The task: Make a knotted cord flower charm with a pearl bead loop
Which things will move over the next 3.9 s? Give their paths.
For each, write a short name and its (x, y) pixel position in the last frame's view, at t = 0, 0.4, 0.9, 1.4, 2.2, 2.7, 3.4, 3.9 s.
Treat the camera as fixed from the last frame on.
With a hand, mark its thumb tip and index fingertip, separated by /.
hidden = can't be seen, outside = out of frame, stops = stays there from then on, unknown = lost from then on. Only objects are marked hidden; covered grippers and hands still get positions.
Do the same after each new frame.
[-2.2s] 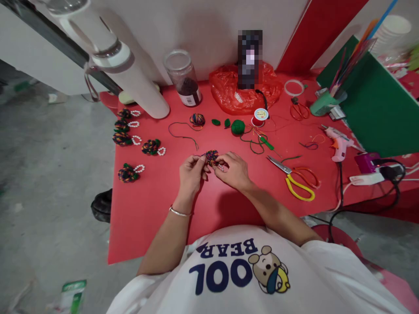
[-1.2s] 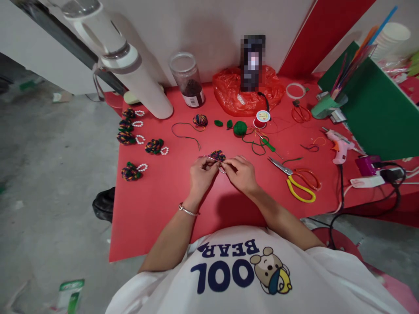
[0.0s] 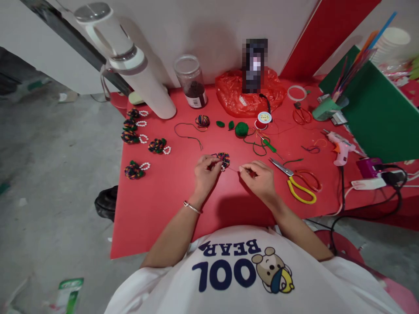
yellow and red handled scissors: (295, 177) (295, 177) (295, 177) (295, 177) (289, 176) (292, 178) (241, 191) (238, 189)
left hand: (221, 161)/(222, 162) (219, 162)/(222, 162) (220, 164)/(222, 164) (222, 166)/(221, 159) (209, 158)/(210, 158) (209, 166)/(210, 161) (207, 164)/(208, 162) (192, 152)/(210, 160)
right hand: (242, 168)/(240, 171) (245, 167)/(244, 172) (261, 155)/(259, 160) (253, 156)/(253, 162) (293, 178)/(291, 168) (300, 188)/(300, 170) (241, 190)/(231, 193) (239, 187)/(229, 191)

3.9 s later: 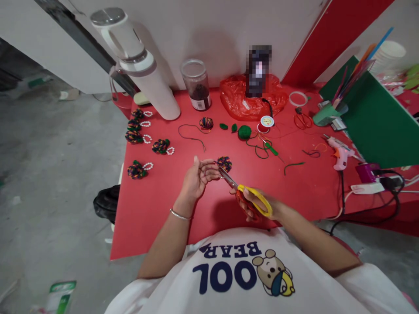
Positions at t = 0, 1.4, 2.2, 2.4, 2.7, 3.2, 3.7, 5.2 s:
multicolored cord flower charm with pearl loop: (225, 164) (224, 165) (219, 167) (219, 167) (217, 168) (216, 168) (217, 168) (214, 166)
yellow and red handled scissors: (243, 190) (238, 187) (237, 186) (236, 185) (233, 184) (233, 183) (286, 177) (291, 175)
left hand: (197, 153)/(214, 162) (215, 168)/(212, 166) (213, 168)/(210, 166) (213, 168)/(209, 166) (211, 168)/(209, 166) (212, 169)/(208, 166) (209, 163)/(210, 164) (207, 167)/(211, 162)
right hand: (243, 188)/(232, 193) (235, 187)/(229, 195) (231, 186)/(227, 193) (229, 187)/(222, 190) (227, 186)/(221, 190) (226, 185)/(221, 190) (286, 185)/(291, 172) (213, 171)/(212, 170)

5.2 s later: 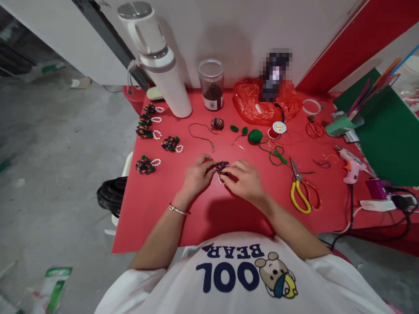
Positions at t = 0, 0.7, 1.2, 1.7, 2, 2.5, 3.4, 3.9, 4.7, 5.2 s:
multicolored cord flower charm with pearl loop: (223, 168) (223, 169) (222, 169) (228, 170) (229, 171) (223, 174) (224, 173) (232, 176) (230, 176) (228, 178)
left hand: (215, 169)/(219, 164) (217, 172)/(222, 173) (215, 170)/(219, 173) (222, 172)/(226, 176) (222, 171)/(225, 176) (219, 174)/(221, 175) (216, 173)/(217, 178) (220, 174)/(220, 179) (225, 172)/(231, 170) (223, 175)/(227, 178)
right hand: (222, 174)/(220, 173) (227, 176)/(225, 173) (229, 178)/(228, 181) (243, 172)/(241, 172) (236, 178)/(237, 179) (220, 167)/(221, 167) (216, 160)/(216, 161) (240, 173)/(239, 178) (238, 176)/(234, 176) (233, 176)/(230, 176)

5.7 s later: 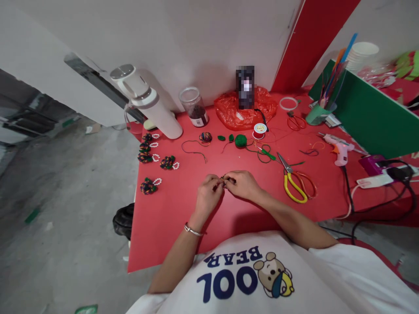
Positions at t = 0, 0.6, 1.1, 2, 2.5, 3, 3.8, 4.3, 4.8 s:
right hand: (227, 181)/(224, 182) (226, 181)/(223, 182) (226, 182)/(222, 182) (226, 183)/(223, 183) (227, 181)/(223, 179) (227, 182)/(226, 184) (225, 191)/(225, 192) (227, 189)/(224, 192) (230, 183)/(226, 181)

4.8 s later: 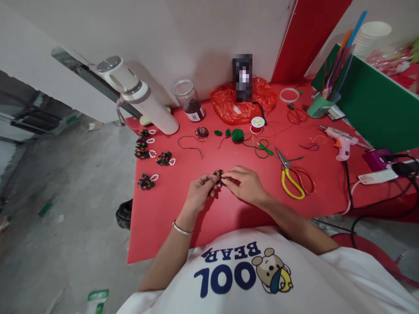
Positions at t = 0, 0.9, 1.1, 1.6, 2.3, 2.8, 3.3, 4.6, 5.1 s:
multicolored cord flower charm with pearl loop: (219, 178) (220, 177) (221, 176) (226, 172) (225, 175) (221, 172) (222, 170) (221, 172) (220, 173)
left hand: (219, 178)/(218, 180) (230, 184)/(221, 187) (231, 182)/(224, 185) (225, 176)/(225, 178) (221, 176)/(220, 180) (218, 176)/(220, 178) stops
right hand: (224, 179)/(221, 178) (222, 173)/(222, 176) (222, 173)/(222, 176) (228, 167)/(227, 170) (229, 171)/(230, 179) (223, 174)/(226, 177) (223, 176)/(219, 178) (225, 175)/(223, 173) (222, 169)/(222, 171)

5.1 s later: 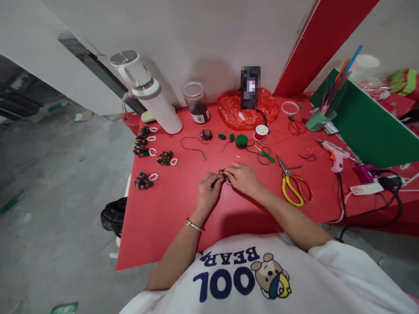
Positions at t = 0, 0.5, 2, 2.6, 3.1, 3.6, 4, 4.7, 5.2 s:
multicolored cord flower charm with pearl loop: (224, 176) (227, 174) (229, 174) (228, 174) (229, 174) (229, 167) (229, 164) (229, 164) (230, 170)
left hand: (222, 178)/(225, 179) (221, 179)/(225, 182) (225, 178)/(229, 180) (227, 178)/(229, 181) (228, 175)/(229, 179) (227, 170)/(229, 173) (226, 169)/(228, 172) (226, 168)/(229, 172) (228, 172)/(233, 168)
right hand: (226, 172)/(225, 174) (227, 169)/(233, 177) (230, 179)/(231, 181) (228, 177)/(230, 180) (229, 174)/(231, 177) (231, 171)/(229, 172) (231, 171)/(226, 170) (230, 170)/(226, 171) (235, 172)/(232, 176)

